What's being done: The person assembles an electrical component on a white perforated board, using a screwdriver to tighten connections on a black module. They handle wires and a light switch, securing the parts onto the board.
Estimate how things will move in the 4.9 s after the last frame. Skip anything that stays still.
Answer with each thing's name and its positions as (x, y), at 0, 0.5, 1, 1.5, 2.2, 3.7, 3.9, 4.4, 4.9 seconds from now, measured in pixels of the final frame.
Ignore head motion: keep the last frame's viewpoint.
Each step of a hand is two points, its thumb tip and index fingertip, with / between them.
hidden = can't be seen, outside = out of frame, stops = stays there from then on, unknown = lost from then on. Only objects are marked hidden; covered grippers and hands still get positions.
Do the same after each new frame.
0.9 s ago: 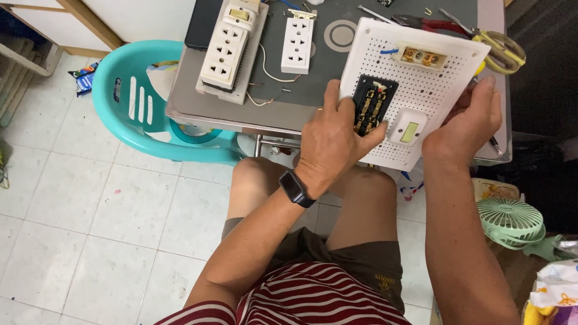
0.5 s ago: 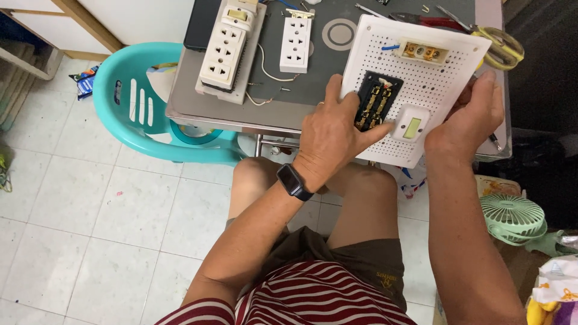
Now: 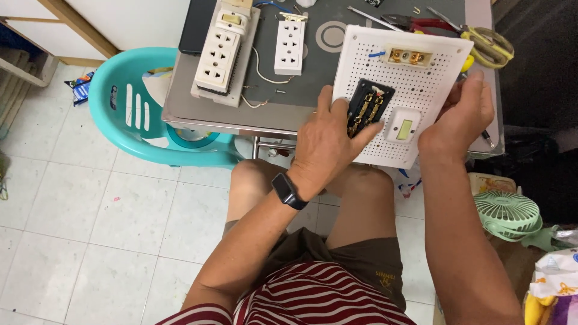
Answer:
white perforated board: (399, 96) (395, 95) (392, 95) (395, 93) (398, 94) (392, 92) (397, 92) (394, 100) (388, 99)
right hand: (475, 74)/(460, 88) (470, 74)/(455, 80) (470, 70)/(451, 75) (469, 71)/(455, 73) (469, 71)/(457, 81) (478, 73)/(459, 89) (478, 75)/(464, 94) (470, 73)/(467, 87) (469, 74)/(463, 91)

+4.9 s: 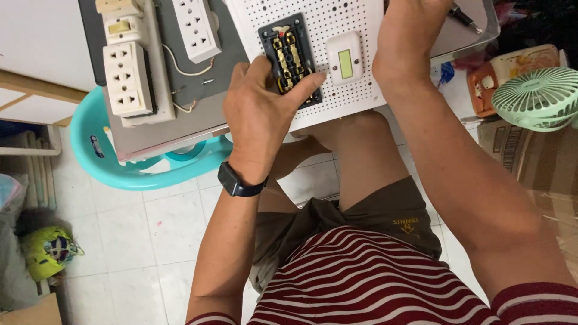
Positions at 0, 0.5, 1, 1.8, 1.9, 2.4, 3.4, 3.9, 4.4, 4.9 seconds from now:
black screwdriver with blue cap: (458, 14) (458, 14) (458, 14) (458, 14) (458, 14) (458, 14) outside outside outside outside
small metal screw: hidden hidden outside outside hidden hidden (266, 23) stops
left hand: (322, 81)/(270, 96) (317, 80)/(273, 80) (315, 64)/(268, 74) (316, 56)/(274, 68) (315, 56)/(276, 66) (312, 54)/(280, 65) (316, 52)/(271, 58) (311, 52)/(269, 21) (309, 53)/(265, 20) (309, 53)/(250, 19)
right hand: outside outside outside outside outside (275, 12)/(298, 25) (418, 5)/outside outside outside outside

